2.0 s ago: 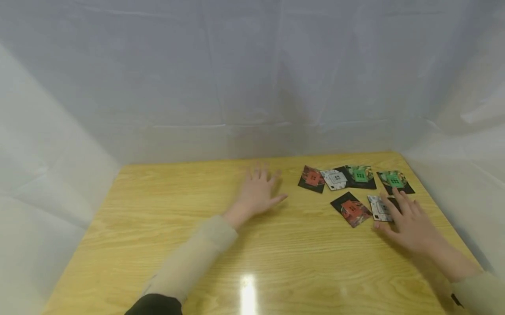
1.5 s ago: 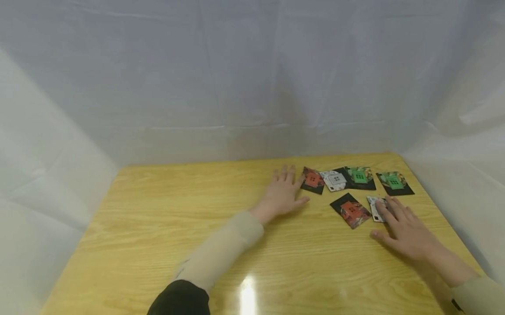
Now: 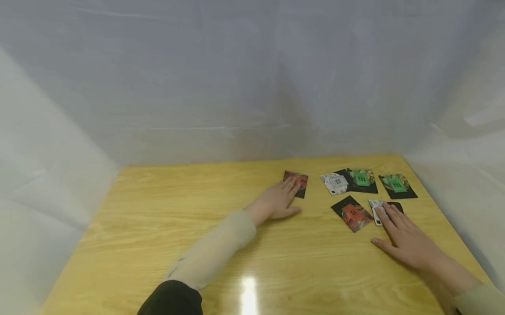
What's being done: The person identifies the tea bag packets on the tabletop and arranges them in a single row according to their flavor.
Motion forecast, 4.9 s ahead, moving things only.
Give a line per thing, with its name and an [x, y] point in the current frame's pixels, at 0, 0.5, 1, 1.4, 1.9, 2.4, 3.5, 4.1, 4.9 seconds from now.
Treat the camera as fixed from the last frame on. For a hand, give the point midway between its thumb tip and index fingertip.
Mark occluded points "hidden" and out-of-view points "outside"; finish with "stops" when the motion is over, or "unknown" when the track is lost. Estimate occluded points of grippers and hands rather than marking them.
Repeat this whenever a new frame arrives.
red tea bag packet: hidden [278, 186] [254, 185] [231, 187] [206, 190] [184, 194] [173, 198] stops

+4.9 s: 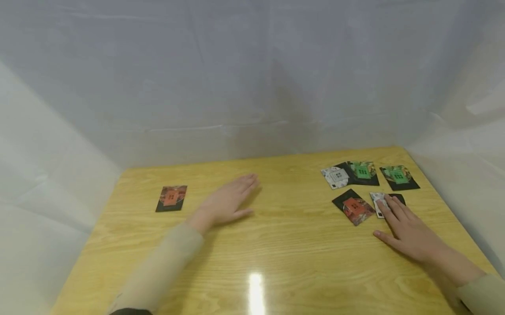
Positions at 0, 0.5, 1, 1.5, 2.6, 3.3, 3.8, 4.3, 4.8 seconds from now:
red tea bag packet: [353, 207] [353, 207] [353, 207] [353, 207] [352, 208] [339, 209] [319, 204] [291, 195] [268, 189]
left hand: [250, 195] [283, 200] [314, 203] [338, 207] [345, 218] [331, 221] [312, 214] [286, 205] [265, 198]

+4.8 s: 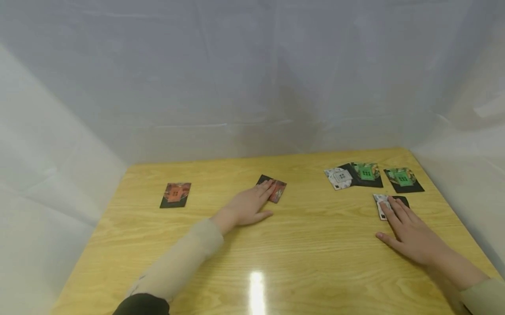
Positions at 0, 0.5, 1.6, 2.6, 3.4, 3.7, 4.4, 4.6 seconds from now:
red tea bag packet: [271, 188] [251, 185] [229, 187] [232, 190] [217, 193] stops
left hand: [268, 197] [252, 191] [225, 189] [229, 197] [218, 193] [217, 193] [218, 199] [218, 199]

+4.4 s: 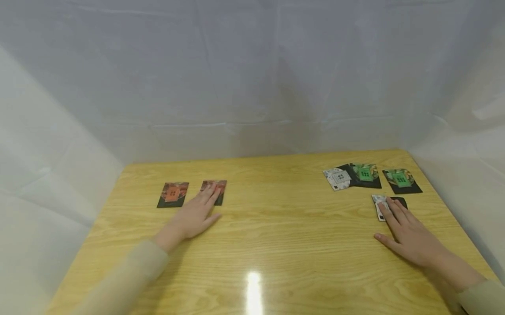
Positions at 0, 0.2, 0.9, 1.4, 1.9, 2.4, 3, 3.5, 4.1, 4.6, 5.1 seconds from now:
white and black tea bag packet: [390, 208] [390, 208] [390, 208] [390, 208] [383, 209] [363, 211] [324, 207] [298, 198] [270, 190] [263, 190] [264, 189]
right hand: [366, 214] [366, 215] [367, 215] [367, 215] [360, 216] [340, 218] [305, 218] [281, 210] [250, 199] [244, 193] [257, 194]

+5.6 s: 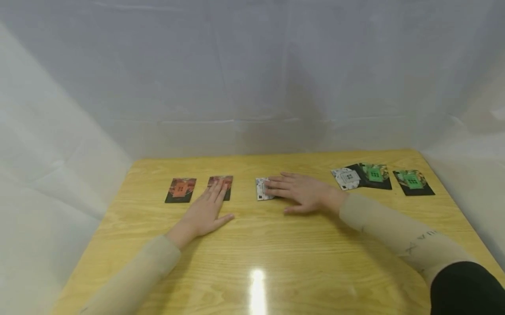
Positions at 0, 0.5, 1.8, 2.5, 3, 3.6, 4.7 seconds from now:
white and black tea bag packet: [271, 188] hidden [263, 185] [260, 184] [259, 185] [257, 185] [255, 187]

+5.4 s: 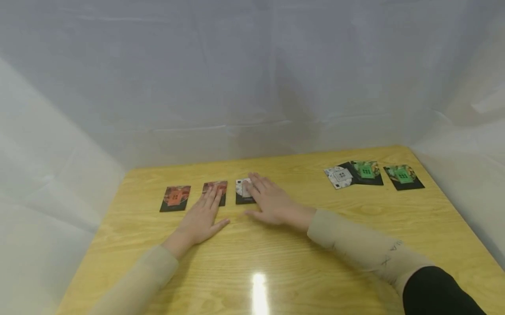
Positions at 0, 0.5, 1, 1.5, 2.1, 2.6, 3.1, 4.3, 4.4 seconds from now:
white and black tea bag packet: [342, 176] [342, 176] [342, 176] [342, 176] [341, 175] [334, 175] [313, 176] [293, 180] [293, 180]
right hand: [239, 194] [270, 182] [301, 180] [322, 183] [333, 193] [321, 194] [298, 195] [283, 184] [285, 184]

